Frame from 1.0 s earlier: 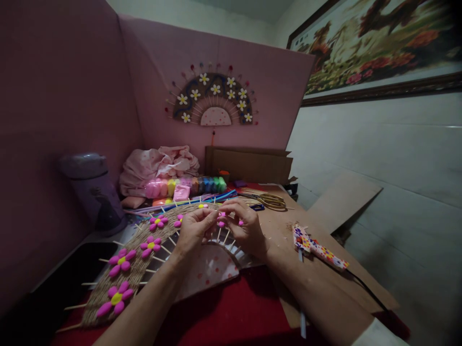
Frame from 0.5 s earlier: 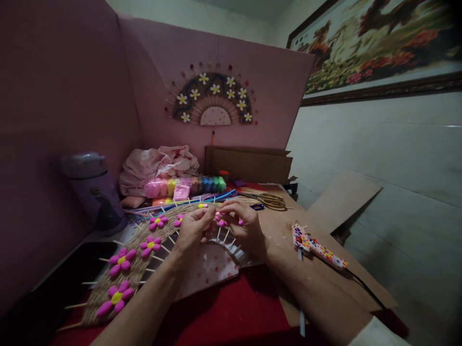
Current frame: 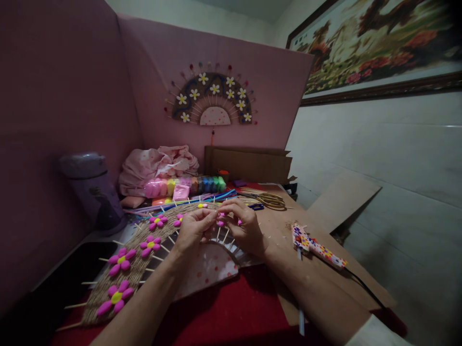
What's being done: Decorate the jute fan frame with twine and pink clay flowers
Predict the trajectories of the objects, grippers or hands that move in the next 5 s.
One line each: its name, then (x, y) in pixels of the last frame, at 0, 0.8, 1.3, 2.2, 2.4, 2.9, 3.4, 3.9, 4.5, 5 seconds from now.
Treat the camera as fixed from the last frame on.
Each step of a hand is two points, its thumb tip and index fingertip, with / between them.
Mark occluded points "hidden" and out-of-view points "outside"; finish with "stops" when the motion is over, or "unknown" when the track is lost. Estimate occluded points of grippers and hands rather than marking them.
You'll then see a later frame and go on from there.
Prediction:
small pale pink clay petal: (218, 211) (218, 211) (217, 212) (203, 199) (203, 200) stops
left hand: (220, 211)/(216, 221) (219, 210)/(216, 218) (218, 209)/(212, 222) (226, 226)/(225, 232) stops
right hand: (221, 217)/(218, 215) (222, 216)/(218, 215) (217, 216)/(214, 213) (202, 199)/(205, 196) (201, 201)/(204, 199) (200, 203)/(203, 201) (201, 199)/(200, 201) (209, 207)/(202, 207) (196, 200)/(207, 205) (194, 206)/(207, 204)

